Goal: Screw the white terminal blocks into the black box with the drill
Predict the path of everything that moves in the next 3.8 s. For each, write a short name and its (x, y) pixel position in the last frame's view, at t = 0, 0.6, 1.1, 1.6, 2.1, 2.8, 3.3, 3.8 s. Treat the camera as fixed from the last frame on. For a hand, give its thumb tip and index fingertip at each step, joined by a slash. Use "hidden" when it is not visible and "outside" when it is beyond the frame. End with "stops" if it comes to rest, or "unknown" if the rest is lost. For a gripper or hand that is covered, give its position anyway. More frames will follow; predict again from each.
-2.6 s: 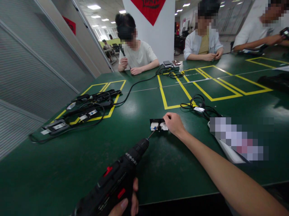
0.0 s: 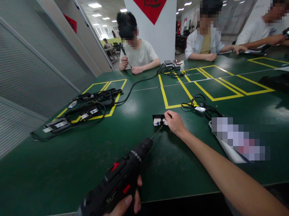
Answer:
left hand: (132, 192)/(134, 171) (134, 192)/(132, 168) (134, 193)/(135, 173) (134, 192)/(137, 177) (133, 191)/(133, 171) (133, 192)/(132, 168) (133, 191)/(133, 171) (134, 191)/(131, 169)

